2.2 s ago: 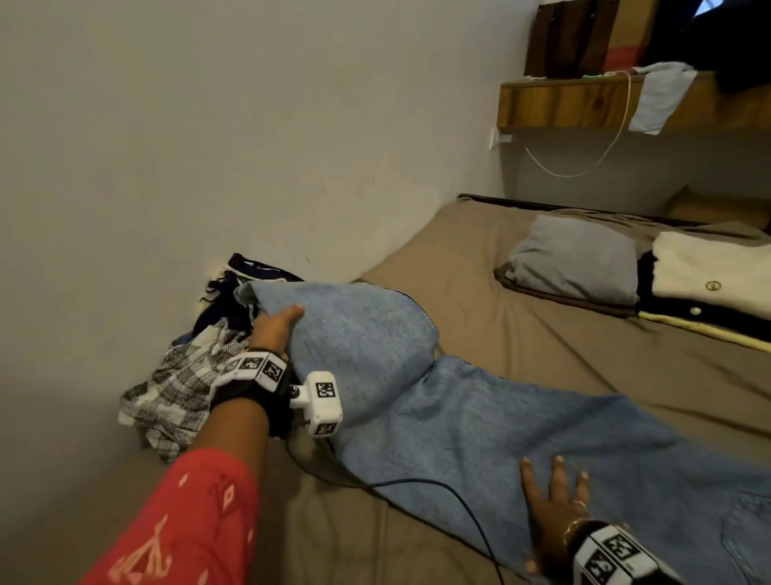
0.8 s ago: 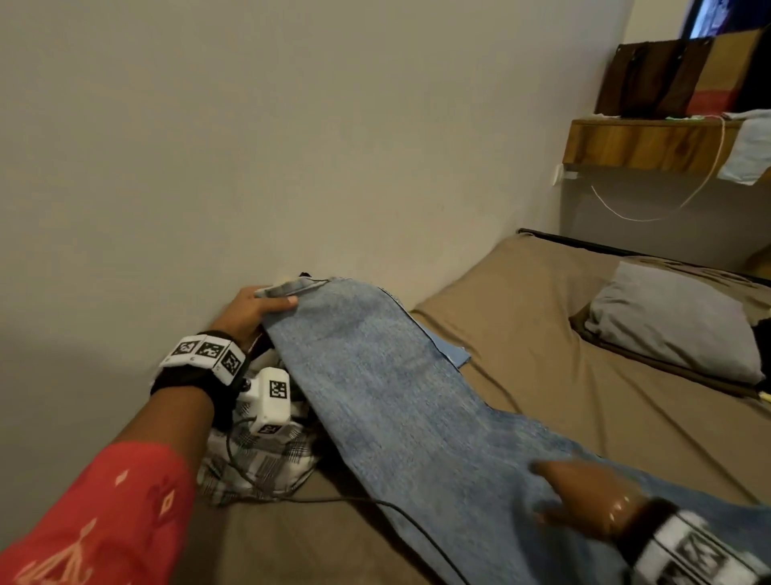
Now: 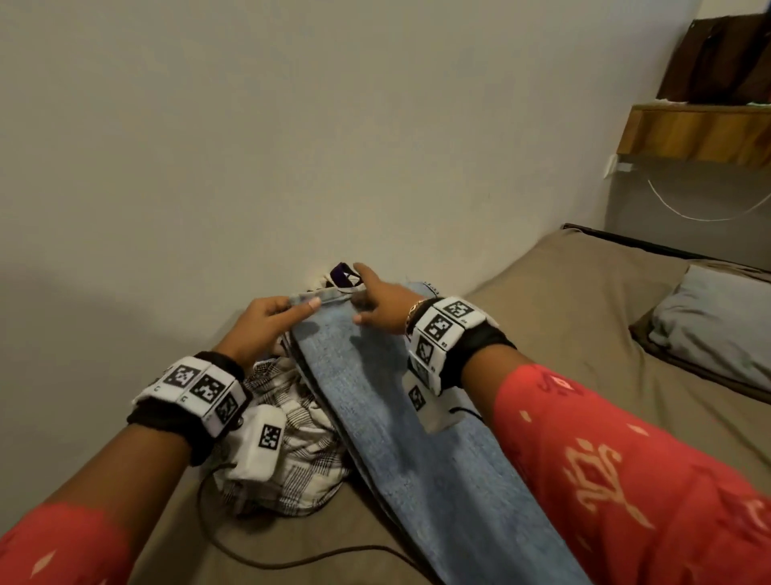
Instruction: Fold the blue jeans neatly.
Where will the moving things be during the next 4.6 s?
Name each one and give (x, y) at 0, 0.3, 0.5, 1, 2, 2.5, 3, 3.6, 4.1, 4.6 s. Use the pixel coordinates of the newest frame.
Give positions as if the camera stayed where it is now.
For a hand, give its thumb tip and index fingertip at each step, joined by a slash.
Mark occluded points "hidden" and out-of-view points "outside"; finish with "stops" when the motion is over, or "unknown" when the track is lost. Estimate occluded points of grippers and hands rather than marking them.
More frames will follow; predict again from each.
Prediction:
blue jeans: (440, 482) (438, 468) (446, 488) (514, 513) outside outside outside outside outside outside
left hand: (318, 303)/(318, 317) (303, 323)/(304, 311) (342, 313)/(323, 321) (364, 326)/(403, 293) (509, 497)/(483, 443) outside/(660, 567) outside outside/(767, 570) outside/(499, 497) (631, 560)/(601, 565)
right hand: (354, 322)/(353, 270) (401, 395)/(402, 327) (423, 465)/(424, 377) (491, 481)/(498, 451) (634, 556)/(636, 494) outside outside outside outside outside

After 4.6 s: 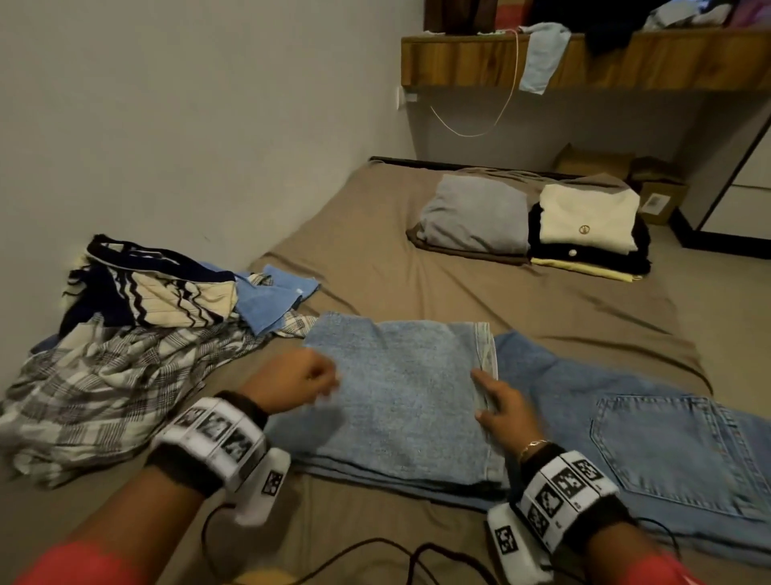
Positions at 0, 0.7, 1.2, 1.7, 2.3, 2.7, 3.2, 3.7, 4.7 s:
blue jeans: (476, 416) (453, 424) (513, 408) (519, 432) (531, 428) (470, 397) (387, 411) (402, 414) (401, 416)
left hand: (344, 372)/(336, 384) (365, 423)/(347, 353) (347, 458)/(332, 375) (503, 446)/(493, 393) (545, 473)/(498, 406) (350, 334)/(371, 343) (300, 392)/(292, 364) (289, 396)/(300, 388) (288, 392)/(260, 396)
right hand: (477, 417)/(472, 376) (436, 412)/(462, 358) (478, 472)/(480, 419) (744, 466)/(766, 454) outside (486, 243)/(503, 248) (416, 375)/(408, 366) (479, 345)/(485, 337) (470, 347)/(474, 347)

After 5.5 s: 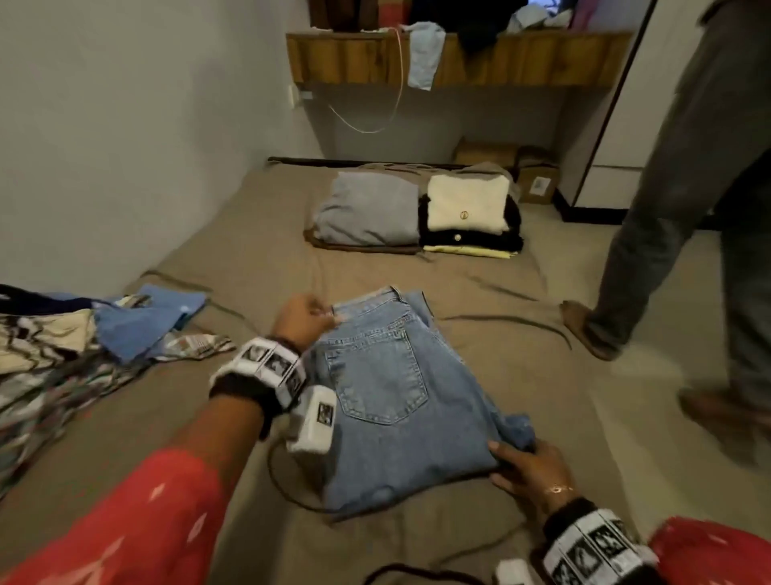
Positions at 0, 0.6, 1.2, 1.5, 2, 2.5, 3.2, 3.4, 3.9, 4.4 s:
blue jeans: (404, 408) (414, 410) (417, 410) (413, 411) (408, 410) (404, 403) (395, 260) (381, 173) (365, 208) (359, 208)
left hand: (333, 326)/(332, 321) (340, 462)/(324, 473) (335, 481)/(320, 490) (336, 485)/(321, 491) (342, 416)/(321, 422) (343, 423)/(318, 429) (320, 249)/(315, 238) (317, 159)/(321, 155) (326, 265)/(319, 233) (227, 367)/(221, 353)
right hand: (487, 446)/(494, 431) (495, 430)/(498, 421) (503, 432)/(509, 426) (505, 442)/(510, 432) (472, 387)/(481, 400) (456, 398)/(480, 388) (440, 230)/(435, 232) (406, 149)/(412, 153) (404, 214)/(405, 225) (356, 313)/(365, 318)

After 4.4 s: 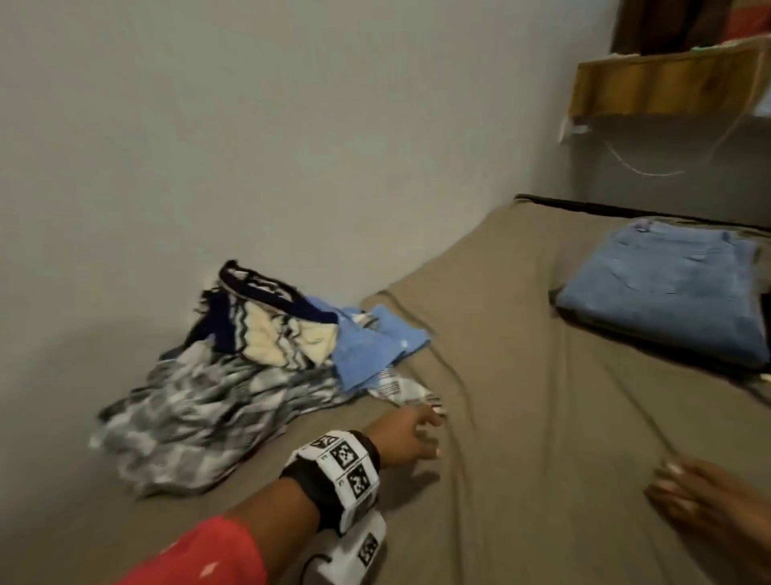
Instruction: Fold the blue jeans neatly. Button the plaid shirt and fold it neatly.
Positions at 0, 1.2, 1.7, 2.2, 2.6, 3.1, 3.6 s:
plaid shirt: (217, 416) outside (425, 208) outside outside outside outside
right hand: (638, 464)/(642, 468) (146, 179)/(32, 161) unknown

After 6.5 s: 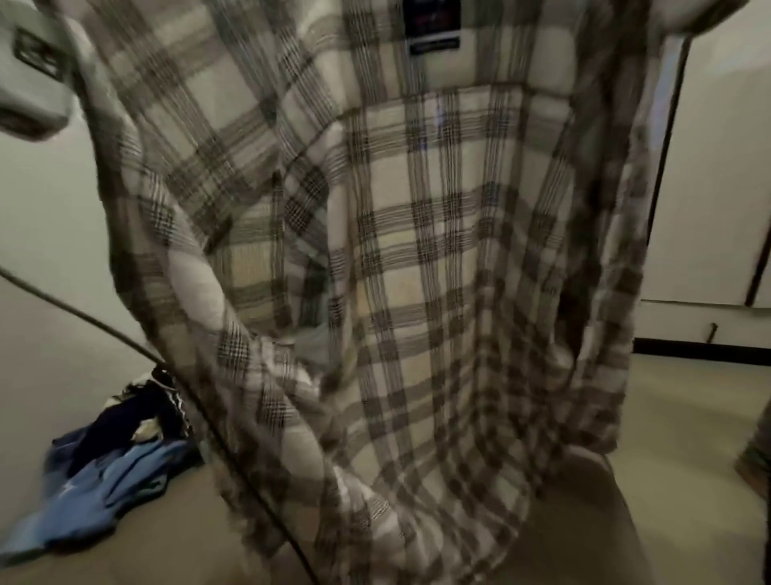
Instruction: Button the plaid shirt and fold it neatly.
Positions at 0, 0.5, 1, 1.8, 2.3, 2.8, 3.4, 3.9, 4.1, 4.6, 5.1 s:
plaid shirt: hidden hidden (419, 491) (411, 491) (416, 502) (411, 495) (413, 482) stops

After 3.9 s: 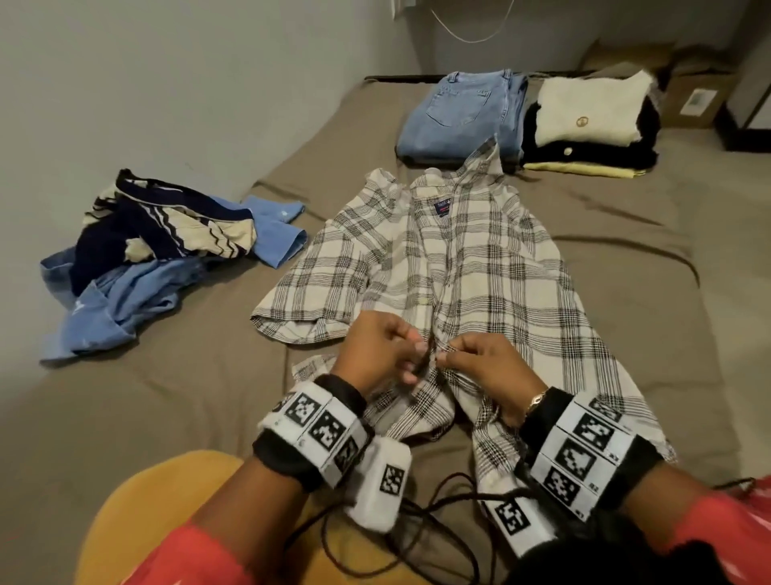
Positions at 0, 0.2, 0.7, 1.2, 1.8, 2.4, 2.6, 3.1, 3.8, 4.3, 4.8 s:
plaid shirt: (446, 296) (444, 297) (441, 299) (440, 299) (441, 298) (441, 299) (440, 300) (440, 298) (442, 294) (441, 289) (429, 285)
left hand: (420, 347)/(419, 350) (437, 351)/(443, 348) (436, 347)/(438, 347) (434, 343)/(445, 341) (434, 342)/(433, 342) (441, 344)/(437, 336) (438, 349)/(437, 338) (449, 353)/(450, 363) (428, 336)/(422, 340) (452, 331)/(448, 330) (440, 319)/(440, 316)
right hand: (431, 357)/(440, 366) (442, 353)/(441, 354) (443, 345)/(441, 348) (450, 349)/(447, 348) (440, 345)/(442, 346) (450, 338)/(443, 340) (450, 343)/(445, 348) (469, 329)/(467, 332) (453, 327)/(452, 340) (472, 323)/(479, 316) (440, 323)/(445, 317)

